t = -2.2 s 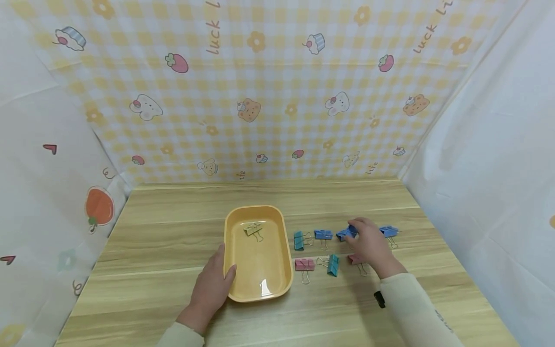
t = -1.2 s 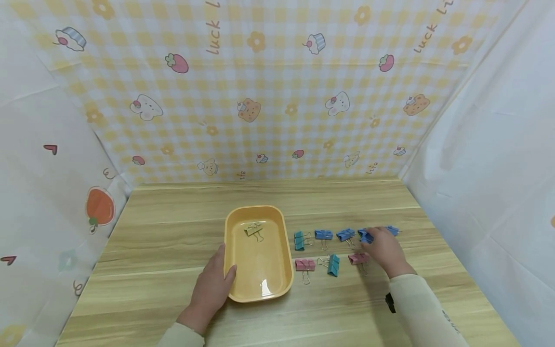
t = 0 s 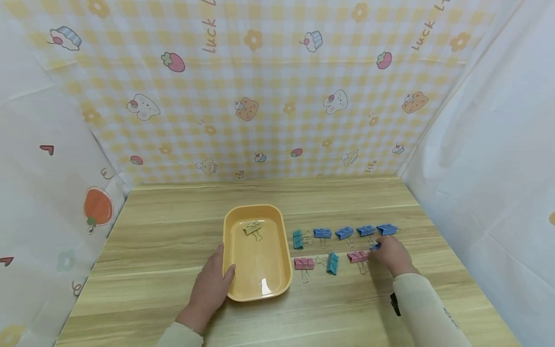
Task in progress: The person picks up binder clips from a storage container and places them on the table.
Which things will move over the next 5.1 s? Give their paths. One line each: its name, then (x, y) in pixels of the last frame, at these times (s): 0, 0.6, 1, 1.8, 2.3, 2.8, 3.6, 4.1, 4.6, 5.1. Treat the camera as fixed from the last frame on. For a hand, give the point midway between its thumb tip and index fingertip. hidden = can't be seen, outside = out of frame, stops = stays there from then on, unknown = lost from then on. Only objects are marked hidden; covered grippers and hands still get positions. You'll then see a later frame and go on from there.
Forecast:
right hand: (374, 248) (373, 257) (374, 257) (374, 259) (373, 259) (376, 245) (361, 226) (345, 222) (326, 219) (310, 219)

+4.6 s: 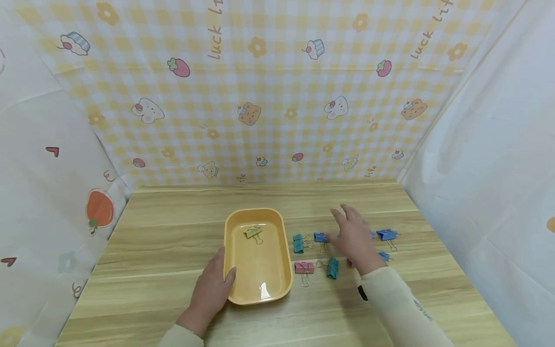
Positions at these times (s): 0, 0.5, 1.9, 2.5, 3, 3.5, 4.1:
right hand: (327, 223) (311, 223) (272, 224) (257, 227) (249, 228) (244, 229) (242, 228)

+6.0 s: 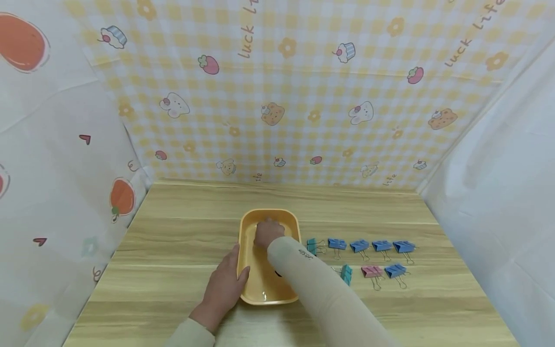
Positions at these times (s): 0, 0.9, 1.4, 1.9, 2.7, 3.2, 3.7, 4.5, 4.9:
yellow binder clip: hidden hidden hidden (255, 228) (256, 229) (257, 228) (264, 224) (282, 224) (294, 221)
right hand: (256, 239) (257, 235) (258, 236) (253, 235) (252, 232) (254, 232) (258, 227) (275, 226) (287, 225)

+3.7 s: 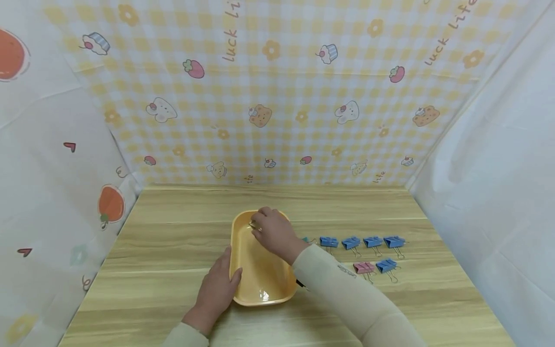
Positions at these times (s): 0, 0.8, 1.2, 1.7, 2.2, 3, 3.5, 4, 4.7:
yellow binder clip: (254, 225) (271, 224) (283, 220) (303, 219) (327, 220) (356, 228) (373, 232) (387, 238) (397, 247)
right hand: (249, 228) (265, 227) (277, 225) (298, 221) (321, 223) (352, 230) (368, 233) (383, 239) (394, 250)

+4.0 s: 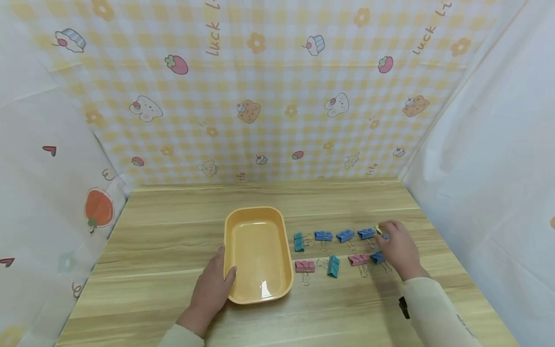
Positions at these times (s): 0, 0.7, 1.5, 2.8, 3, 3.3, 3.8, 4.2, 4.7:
yellow binder clip: (380, 230) (391, 239) (397, 246) (398, 251) stops
right hand: (376, 232) (387, 242) (394, 248) (395, 255) (394, 255) (393, 254) (394, 251) (398, 245) unknown

